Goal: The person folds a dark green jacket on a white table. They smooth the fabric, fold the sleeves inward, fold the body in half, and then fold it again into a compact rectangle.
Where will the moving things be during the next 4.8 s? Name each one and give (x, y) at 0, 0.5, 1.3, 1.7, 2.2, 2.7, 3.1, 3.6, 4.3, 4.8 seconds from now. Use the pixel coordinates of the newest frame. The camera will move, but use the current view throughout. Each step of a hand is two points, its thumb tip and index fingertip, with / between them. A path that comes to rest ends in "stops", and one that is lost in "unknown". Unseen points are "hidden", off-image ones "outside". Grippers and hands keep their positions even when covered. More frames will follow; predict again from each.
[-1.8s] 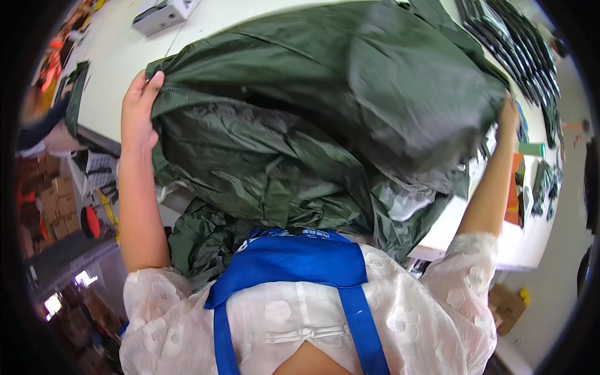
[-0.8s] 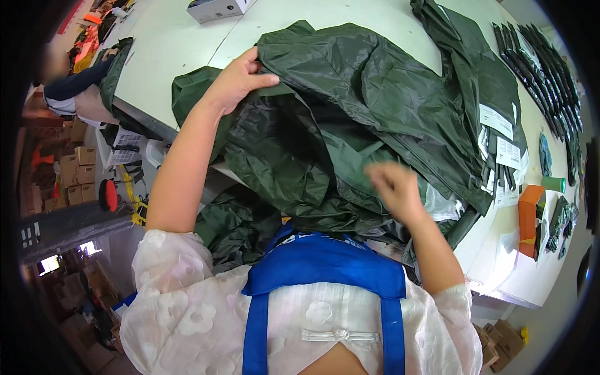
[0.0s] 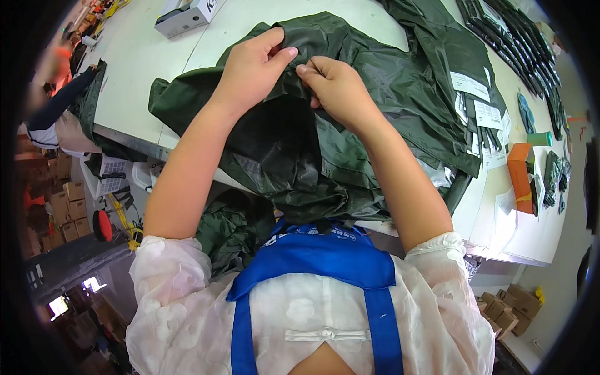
dark green jacket: (328, 131) (324, 131) (321, 137) (319, 112) (333, 135) (336, 127) (354, 131) (377, 142) (378, 142) (370, 145)
small thread snips: (295, 73) (330, 71) (336, 98) hidden hidden hidden hidden (433, 203) (433, 230) (437, 188)
left hand: (291, 53)/(273, 59) (298, 63)/(292, 58) (289, 114)/(302, 64) (212, 0)/outside (179, 62)/(167, 65) (382, 158)/(390, 141) (429, 206)/(418, 202) (422, 213)/(420, 206) (433, 195)/(434, 195) (358, 146)/(363, 135)
right hand: (297, 70)/(308, 84) (306, 75)/(318, 94) (310, 103)/(323, 118) (401, 142)/(406, 146) (446, 192)/(448, 201) (430, 174)/(433, 172) (436, 205)/(430, 206) (431, 208)/(433, 204) (425, 226)/(434, 222) (437, 188)/(444, 179)

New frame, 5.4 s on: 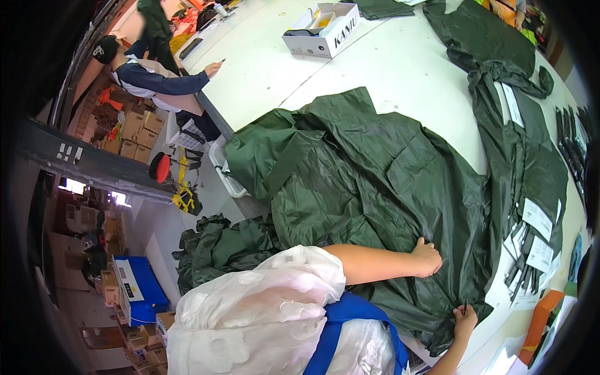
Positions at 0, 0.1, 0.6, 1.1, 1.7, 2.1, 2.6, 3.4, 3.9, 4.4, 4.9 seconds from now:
dark green jacket: (380, 202) (381, 200) (386, 202) (402, 233) (405, 208) (406, 209) (402, 219) (382, 230) (375, 225) (371, 225) (347, 215)
small thread snips: (465, 308) (466, 308) hidden hidden (449, 249) (453, 248) (424, 248) (352, 245) (372, 237) (384, 258) (356, 148)
left hand: (428, 273)/(428, 274) (429, 272)/(429, 273) (425, 262)/(430, 247) (386, 207)/(388, 202) (390, 208)/(393, 203) (392, 211)/(394, 205) (362, 204)/(363, 202) (349, 202)/(357, 202) (350, 224)/(355, 220) (327, 234)/(337, 225) (258, 187)/(262, 191)
right hand: (457, 312)/(460, 312) (458, 311)/(461, 312) (477, 310)/(480, 311) (438, 252)/(442, 247) (437, 255)/(443, 255) (441, 252)/(445, 253) (468, 268)/(473, 266) (353, 246)/(348, 235) (359, 230)/(365, 228) (377, 264)/(384, 260) (343, 152)/(359, 140)

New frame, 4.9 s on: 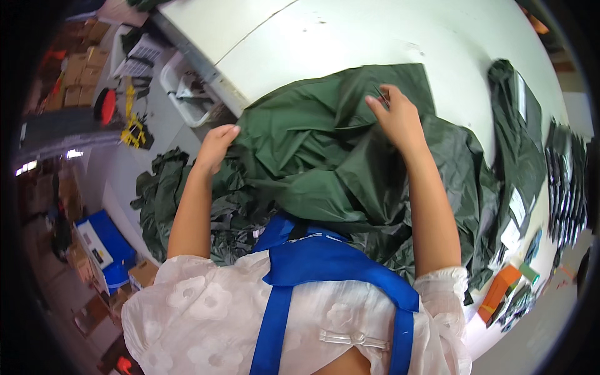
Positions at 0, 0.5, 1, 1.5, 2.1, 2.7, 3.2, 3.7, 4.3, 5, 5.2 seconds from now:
dark green jacket: (361, 173) (330, 163) (397, 172) (409, 175) (413, 186) (450, 254) (457, 194) hidden (446, 172) (423, 164) (425, 166)
small thread snips: (383, 97) (433, 84) (515, 193) hidden hidden hidden hidden hidden hidden hidden hidden
left hand: (238, 129)/(241, 133) (241, 147)/(245, 134) (212, 124)/(218, 120) (233, 42)/(232, 33) (320, 105)/(313, 107) outside unknown
right hand: (369, 100)/(385, 87) (409, 83)/(424, 92) (506, 196)/(503, 167) (404, 183)/(395, 159) (521, 190)/(518, 191) (533, 325)/(533, 323) unknown

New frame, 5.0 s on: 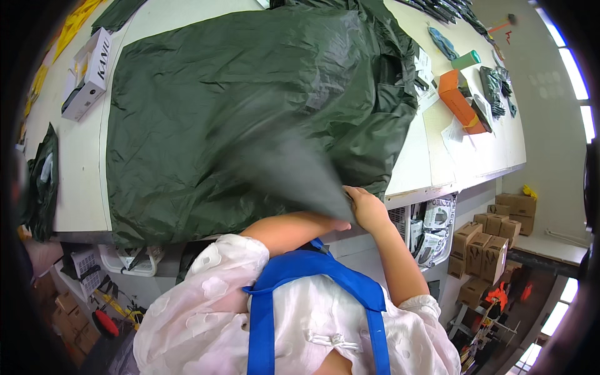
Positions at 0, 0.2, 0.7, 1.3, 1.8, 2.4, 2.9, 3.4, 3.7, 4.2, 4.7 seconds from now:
dark green jacket: (262, 122) (257, 123) (269, 115) (242, 93) (247, 100) (249, 133) (247, 100) (238, 94) (250, 122) (237, 118) (268, 101)
left hand: (349, 229)/(360, 204) (350, 229)/(360, 204) (355, 222)/(361, 203) (133, 56)/(116, 61) (136, 124)/(136, 117) (87, 211)/(96, 203) (40, 98)/(42, 109) (138, 115)/(120, 108) unknown
right hand: (357, 198)/(351, 186) (380, 134)/(378, 123) (454, 111)/(456, 101) (359, 11)/(371, 11) (437, 40)/(434, 43) (474, 72)/(470, 77) (481, 56)/(473, 53) (385, 38)/(385, 31) (341, 113)/(335, 97) (337, 117)/(329, 107) (399, 28)/(405, 31)

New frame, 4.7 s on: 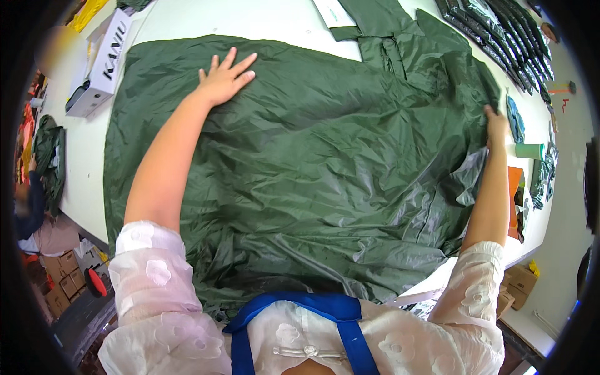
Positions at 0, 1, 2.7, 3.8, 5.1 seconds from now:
dark green jacket: (305, 164) (308, 188) (231, 303) (246, 296) (256, 307)
left hand: (251, 77)/(250, 56) (204, 251)/(202, 233) (239, 340)/(234, 324) (254, 348)/(235, 332) (246, 326)/(237, 326)
right hand: (486, 107)/(490, 110) (462, 236)/(464, 228) (283, 326)/(292, 298) (298, 310)/(311, 282) (310, 351)/(312, 350)

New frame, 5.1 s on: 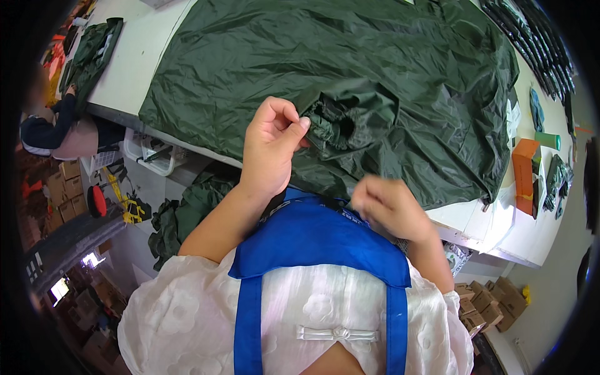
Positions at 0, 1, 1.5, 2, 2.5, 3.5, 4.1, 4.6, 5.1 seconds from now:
dark green jacket: (337, 84) (335, 91) (334, 95) (334, 98) (325, 104) (342, 72) (374, 96) (328, 100) (308, 94)
left hand: (309, 125)/(299, 121) (243, 88)/(239, 80) (230, 120)/(232, 122) (245, 90)/(239, 99) (181, 134)/(171, 140) (311, 71)/(316, 48) (316, 102)/(329, 81) (275, 123)/(280, 101) (230, 55)/(225, 40)
right hand: (362, 201)/(364, 202) (373, 209)/(393, 172) (449, 158)/(461, 153) (383, 193)/(403, 163) (407, 233)/(405, 215) (463, 120)/(472, 117) (482, 191)/(480, 200) (394, 155)/(401, 134) (386, 168)/(392, 145)

